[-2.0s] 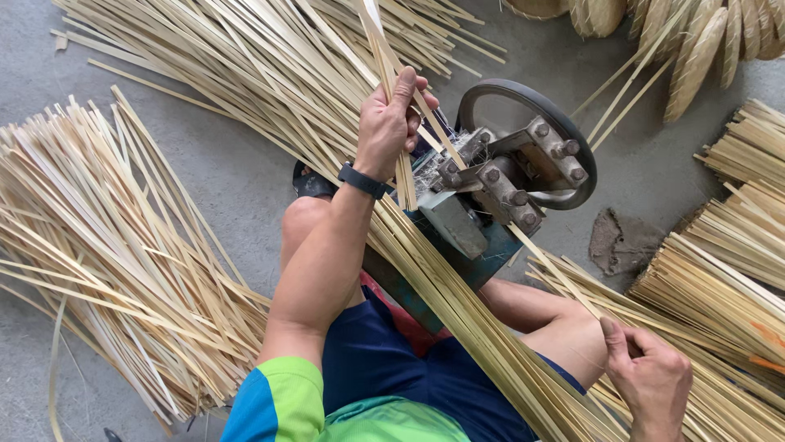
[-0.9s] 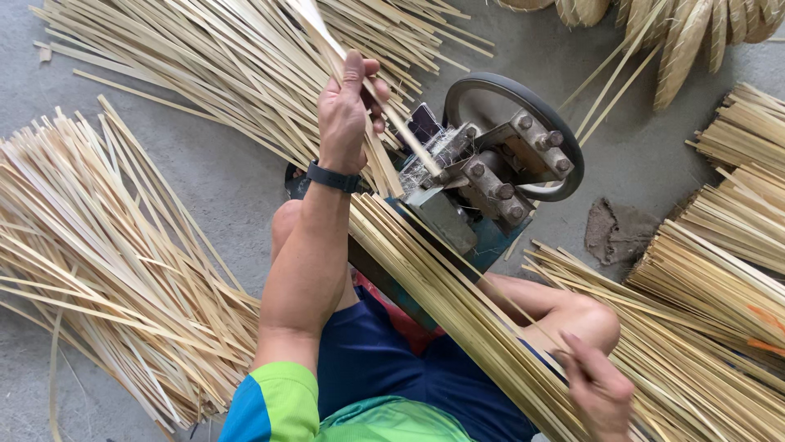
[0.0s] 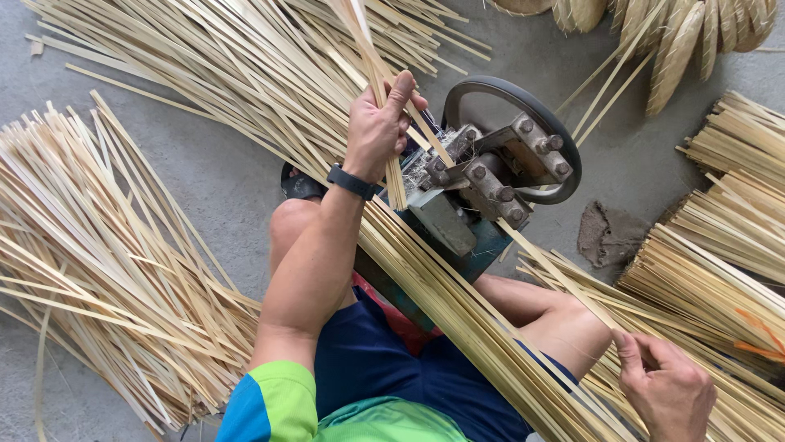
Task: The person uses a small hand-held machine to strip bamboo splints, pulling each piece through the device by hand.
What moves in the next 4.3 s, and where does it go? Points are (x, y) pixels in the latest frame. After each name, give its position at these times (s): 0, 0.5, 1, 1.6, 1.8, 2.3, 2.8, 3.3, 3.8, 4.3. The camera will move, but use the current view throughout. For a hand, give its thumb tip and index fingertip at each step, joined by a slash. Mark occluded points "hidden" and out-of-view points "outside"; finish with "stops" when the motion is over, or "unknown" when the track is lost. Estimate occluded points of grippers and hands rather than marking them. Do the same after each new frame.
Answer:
bunch of thin pale bamboo splints: (377, 88) (385, 93) (348, 83) (375, 91) (379, 92) (383, 91) (338, 80) (352, 61) (384, 67) (346, 76)
single bamboo strip: (540, 255) (400, 96) hidden hidden hidden hidden hidden hidden hidden hidden
single bamboo strip: hidden hidden (611, 330) (567, 286) (541, 264) (422, 126) hidden hidden hidden hidden
single bamboo strip: hidden hidden hidden hidden hidden hidden (605, 341) (534, 262) (432, 143) hidden
left hand: (403, 77)/(412, 91) (404, 74)/(419, 90) (348, 54)/(372, 71) (409, 80)/(409, 82) (406, 83)/(413, 92) (403, 78)/(417, 94) (352, 63)/(372, 80) (389, 80)/(384, 92) (402, 74)/(411, 90) (349, 58)/(367, 75)
right hand: (616, 334)/(630, 343) (518, 334)/(520, 327) (664, 369)/(666, 385) (624, 341)/(630, 349) (620, 337)/(629, 344) (516, 341)/(519, 332) (663, 396)/(666, 389) (621, 342)/(634, 347) (541, 341)/(543, 333) (591, 380)/(596, 377)

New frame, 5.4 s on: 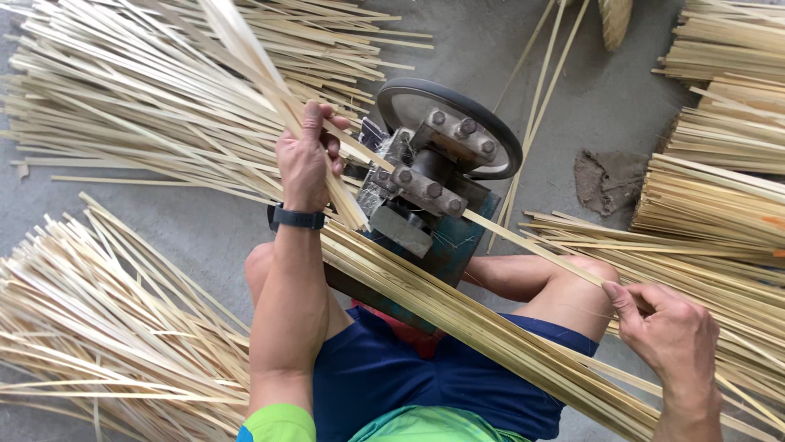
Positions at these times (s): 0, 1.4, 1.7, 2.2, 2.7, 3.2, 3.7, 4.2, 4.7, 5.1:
bunch of thin pale bamboo splints: (285, 108) (271, 113) (284, 116) (271, 110) (243, 113) (253, 117) (273, 106) (284, 112) (249, 112) (265, 113)
single bamboo strip: hidden (507, 238) (480, 224) (327, 133) (286, 124) hidden hidden hidden hidden hidden
single bamboo strip: hidden hidden hidden (553, 301) (547, 297) (608, 286) (522, 241) (307, 123) hidden hidden
left hand: (310, 105)/(329, 114) (319, 118)/(312, 106) (315, 109)/(318, 104) (295, 103)/(306, 103) (262, 100)/(277, 97) (272, 107)/(285, 106) (314, 112)/(328, 127) (304, 111)/(324, 119) (271, 105)/(293, 118) (291, 107)/(301, 115)
right hand: (605, 288)/(621, 293) (595, 286)/(614, 284) (587, 291)/(602, 291) (591, 325)/(595, 317) (590, 329)/(591, 319) (635, 306)/(651, 305) (642, 306)/(656, 310) (596, 342)/(593, 337) (605, 291)/(609, 289) (606, 288)/(605, 289)

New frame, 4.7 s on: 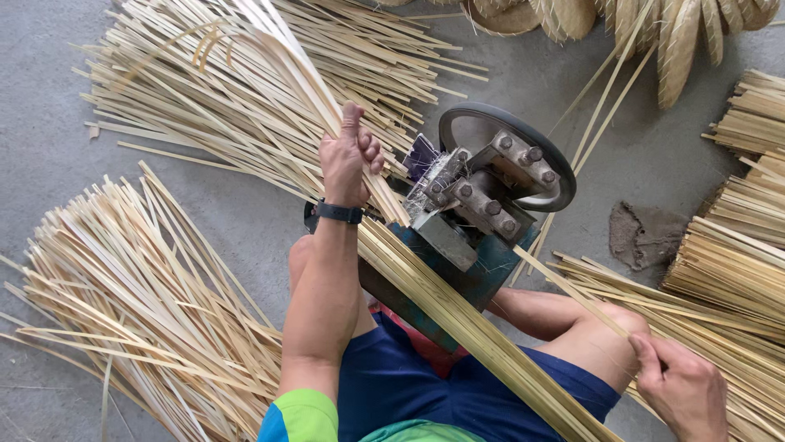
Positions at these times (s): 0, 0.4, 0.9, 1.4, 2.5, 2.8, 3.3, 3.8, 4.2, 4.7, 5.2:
bunch of thin pale bamboo splints: (325, 108) (340, 111) (346, 110) (362, 120) (320, 107) (341, 116) (354, 121) (341, 117) (324, 117) (346, 112) (359, 113)
single bamboo strip: (619, 331) (620, 328) (576, 286) (544, 265) hidden hidden hidden hidden hidden hidden hidden
single bamboo strip: hidden hidden hidden hidden (634, 333) (560, 278) (524, 253) (366, 120) hidden hidden hidden
single bamboo strip: hidden hidden hidden hidden hidden hidden hidden (541, 334) (638, 324) (547, 265) (406, 152)
left hand: (348, 105)/(362, 120) (368, 110)/(370, 118) (384, 118)/(381, 116) (386, 116)/(395, 124) (327, 100)/(348, 111) (363, 109)/(370, 117) (376, 109)/(387, 121) (361, 106)/(375, 118) (334, 98)/(350, 114) (375, 113)/(384, 121) (387, 116)/(399, 128)
right hand: (637, 340)/(640, 338) (638, 336)/(636, 337) (580, 293)/(582, 289) (603, 315)/(613, 312) (675, 372)/(687, 374) (624, 334)/(642, 331) (605, 328)/(616, 325) (593, 362)/(598, 354) (698, 376)/(705, 372) (630, 323)/(647, 325) (554, 353)/(563, 341)

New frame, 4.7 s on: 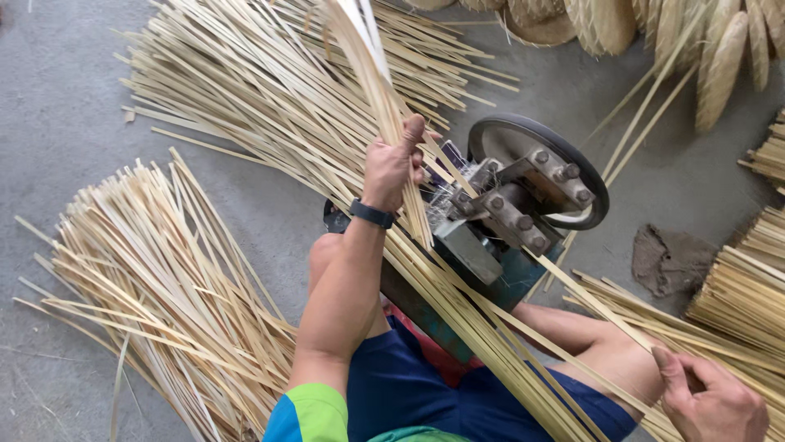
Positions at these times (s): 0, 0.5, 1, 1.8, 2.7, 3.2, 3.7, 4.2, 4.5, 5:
bunch of thin pale bamboo splints: (386, 117) (398, 118) (364, 120) (392, 122) (361, 119) (385, 125) (398, 133) (381, 129) (363, 121) (392, 128)
single bamboo strip: (570, 285) (441, 160) hidden hidden hidden hidden hidden hidden hidden hidden
single bamboo strip: hidden (545, 349) (617, 374) (575, 289) hidden hidden hidden hidden hidden hidden
single bamboo strip: hidden hidden hidden hidden (622, 383) (581, 292) (545, 263) (403, 128) (388, 130) hidden
single bamboo strip: hidden hidden hidden hidden hidden hidden hidden (583, 361) (652, 350) (569, 288)
left hand: (415, 120)/(422, 128) (426, 124)/(436, 136) (372, 106)/(387, 121) (421, 120)/(427, 125) (362, 104)/(381, 112) (408, 111)/(410, 114) (424, 113)/(431, 119) (385, 101)/(400, 114) (362, 95)/(379, 108) (416, 114)/(416, 117)
right hand: (654, 352)/(672, 356) (570, 375)/(579, 363) (705, 432)/(711, 429) (688, 373)/(692, 382) (685, 421)/(687, 415) (645, 356)/(668, 357) (600, 346)/(609, 343) (627, 394)/(623, 380) (716, 409)/(726, 409) (649, 358)/(666, 367)

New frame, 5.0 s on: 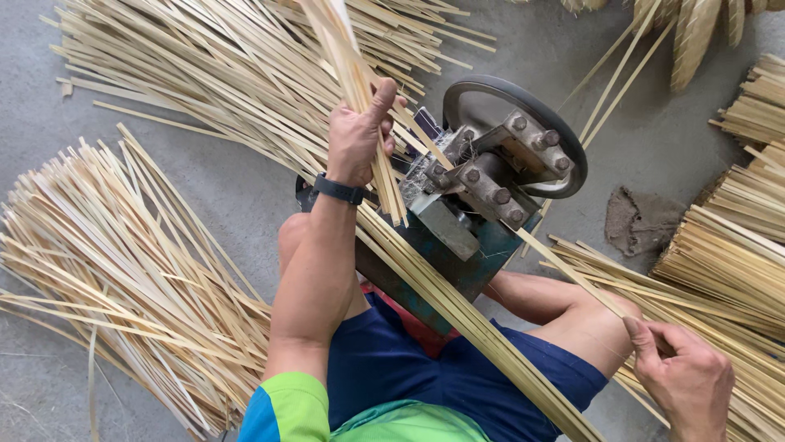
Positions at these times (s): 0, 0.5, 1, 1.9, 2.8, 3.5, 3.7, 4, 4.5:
bunch of thin pale bamboo splints: (362, 101) (369, 103) (337, 100) (367, 101) (334, 95) (360, 93) (364, 93) (354, 90) (314, 89)
single bamboo strip: (552, 258) (390, 107) (355, 107) hidden hidden hidden hidden hidden hidden
single bamboo strip: hidden hidden (611, 330) (538, 247) hidden hidden hidden hidden hidden
single bamboo strip: hidden hidden hidden hidden (639, 325) (563, 272) (448, 176) (357, 93) hidden
left hand: (386, 84)/(387, 87) (395, 85)/(400, 92) (344, 70)/(360, 85) (392, 85)/(395, 89) (352, 75)/(359, 85) (388, 92)/(392, 97) (392, 96)/(395, 100) (379, 89)/(385, 93) (326, 73)/(339, 85)
right hand: (630, 321)/(646, 328) (514, 350)/(517, 342) (687, 380)/(690, 374) (635, 328)/(647, 333) (713, 384)/(722, 385) (648, 341)/(662, 349) (562, 345)/(571, 331) (513, 359)/(518, 354) (536, 356)/(540, 352)

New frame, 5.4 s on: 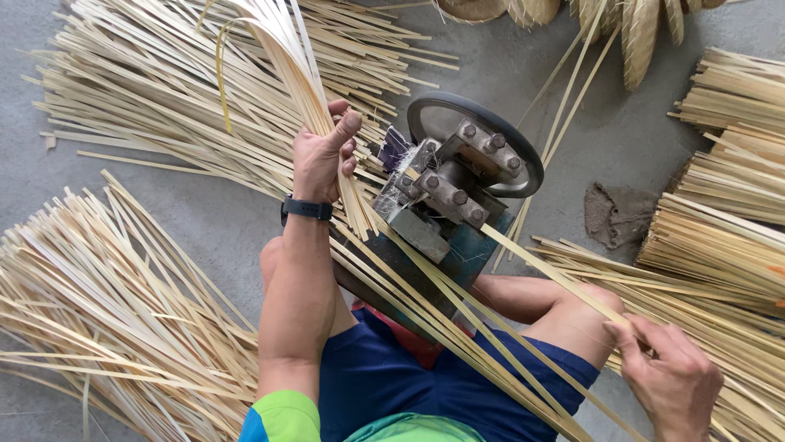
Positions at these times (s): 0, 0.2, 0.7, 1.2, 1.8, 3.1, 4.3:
bunch of thin pale bamboo splints: (319, 117) (318, 118) (327, 117) (289, 120) (320, 119) (300, 113) (299, 119)
single bamboo strip: (589, 298) (556, 274) (376, 148) hidden hidden hidden hidden
single bamboo strip: hidden hidden hidden (605, 315) (552, 270) hidden hidden
single bamboo strip: hidden hidden hidden hidden hidden (590, 290) (306, 109)
left hand: (350, 113)/(343, 106) (346, 108)/(352, 116) (348, 108)/(355, 118) (292, 101)/(310, 113) (340, 107)/(347, 108) (314, 98)/(324, 105) (305, 94)/(318, 101)
right hand: (621, 323)/(636, 321) (618, 317)/(634, 323) (523, 332)/(527, 320) (664, 354)/(669, 353) (643, 328)/(659, 340) (633, 322)/(645, 318) (501, 370)/(503, 362)

